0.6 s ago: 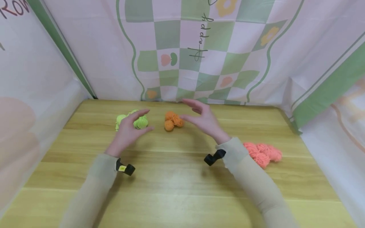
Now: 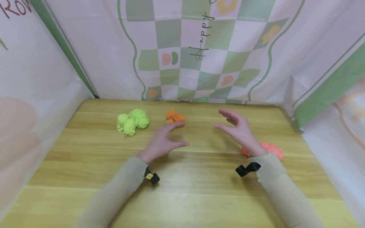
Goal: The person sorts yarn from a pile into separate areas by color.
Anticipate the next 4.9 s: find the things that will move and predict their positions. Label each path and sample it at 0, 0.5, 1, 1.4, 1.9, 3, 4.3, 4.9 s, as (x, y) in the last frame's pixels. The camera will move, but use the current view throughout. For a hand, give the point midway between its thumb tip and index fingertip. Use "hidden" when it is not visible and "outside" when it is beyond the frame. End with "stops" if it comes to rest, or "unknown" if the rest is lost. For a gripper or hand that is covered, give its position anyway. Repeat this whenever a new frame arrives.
bunch of pink yarn balls: (256, 154) (256, 154) (256, 154) (256, 154) (256, 154) (254, 156) (229, 133) (216, 123)
left hand: (194, 133) (223, 141) (244, 150) (253, 152) (262, 151) (256, 153) (230, 131) (219, 120)
right hand: (225, 117) (249, 122) (272, 130) (282, 143) (282, 146) stops

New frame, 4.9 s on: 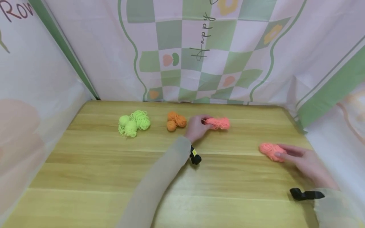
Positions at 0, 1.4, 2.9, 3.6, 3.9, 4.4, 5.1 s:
bunch of pink yarn balls: (273, 151) (264, 146) (236, 135) (228, 129) (224, 129) (220, 130) (218, 129)
right hand: (286, 149) (276, 145) (247, 133) (238, 128) (234, 128) (230, 128) (229, 127)

